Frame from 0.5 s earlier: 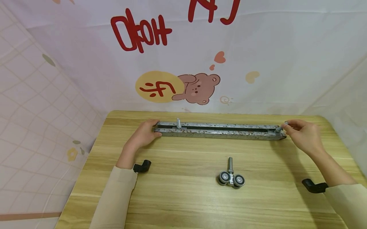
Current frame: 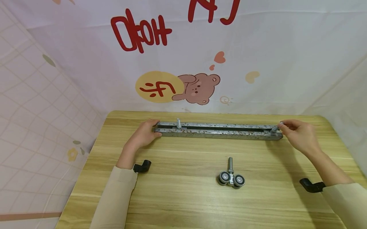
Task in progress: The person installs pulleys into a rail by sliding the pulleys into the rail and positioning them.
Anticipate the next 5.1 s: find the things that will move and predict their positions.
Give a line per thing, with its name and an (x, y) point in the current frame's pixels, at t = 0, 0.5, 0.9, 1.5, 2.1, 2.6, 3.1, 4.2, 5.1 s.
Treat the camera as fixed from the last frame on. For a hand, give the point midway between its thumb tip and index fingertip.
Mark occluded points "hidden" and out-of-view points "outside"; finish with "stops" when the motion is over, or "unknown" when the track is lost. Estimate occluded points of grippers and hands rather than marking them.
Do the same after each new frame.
metal four-wheel pulley with bolt: (273, 130) (269, 130) (266, 130) (264, 130) (261, 130) (257, 130) (252, 129) (242, 129) (235, 128)
right hand: (282, 124) (277, 123) (275, 123) (273, 123) (269, 123) (265, 123) (259, 123) (248, 123) (240, 123)

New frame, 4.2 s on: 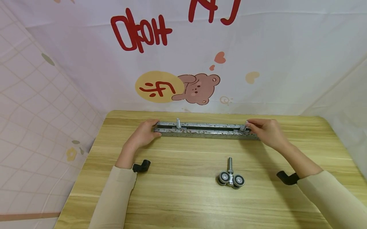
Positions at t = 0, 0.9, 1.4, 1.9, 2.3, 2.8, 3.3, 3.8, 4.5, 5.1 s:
metal four-wheel pulley with bolt: (242, 129) (235, 129) (229, 128) (226, 128) (223, 128) (220, 128) (217, 128) stops
right hand: (248, 124) (240, 123) (234, 123) (230, 123) (227, 123) (224, 123) (220, 123) (219, 123) (221, 124) (229, 144)

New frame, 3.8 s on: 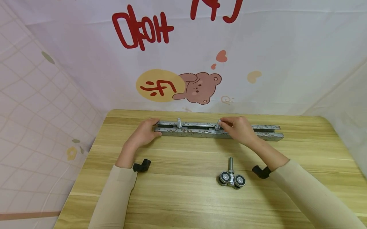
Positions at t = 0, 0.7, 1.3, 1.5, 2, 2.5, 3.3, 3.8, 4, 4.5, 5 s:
metal four-wheel pulley with bolt: (232, 177) (232, 177) (232, 177) (232, 177) (232, 177) (232, 177) (233, 179) (230, 178) (229, 179) (227, 179) (225, 180)
right hand: (220, 122) (223, 124) (230, 144) (235, 150) (236, 162) (232, 163) (242, 167) (242, 170) (241, 172) (237, 174) (233, 178)

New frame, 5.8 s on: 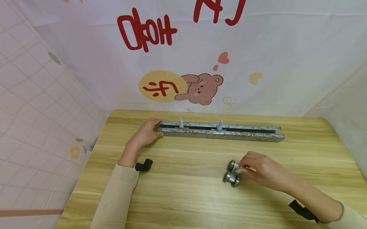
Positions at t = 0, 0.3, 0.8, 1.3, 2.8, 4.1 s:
metal four-wheel pulley with bolt: (233, 173) (236, 171) (241, 168) (249, 164) (266, 157) (291, 148)
right hand: (240, 173) (243, 171) (250, 167) (259, 163) (276, 155) (305, 140)

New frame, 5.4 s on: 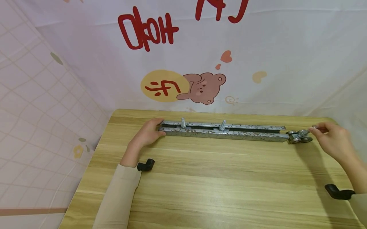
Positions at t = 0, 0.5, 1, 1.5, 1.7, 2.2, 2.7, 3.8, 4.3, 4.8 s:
metal four-wheel pulley with bolt: (300, 135) (297, 134) (296, 134) (292, 134) (291, 134) (289, 133) (287, 133) (282, 132) (279, 132) (276, 132)
right hand: (315, 129) (311, 128) (308, 128) (304, 127) (303, 127) (299, 127) (297, 127) (289, 127) (285, 127) (282, 128)

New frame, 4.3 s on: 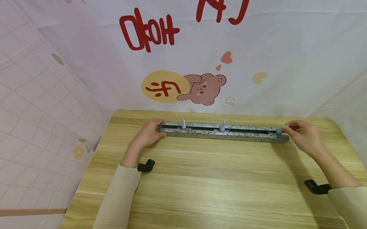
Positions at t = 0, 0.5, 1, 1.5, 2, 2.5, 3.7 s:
metal four-wheel pulley with bolt: (279, 133) (276, 133) (273, 133) (271, 133) (269, 132) (269, 132) (264, 132)
right hand: (285, 128) (282, 128) (279, 128) (277, 128) (275, 128) (274, 128) (270, 128)

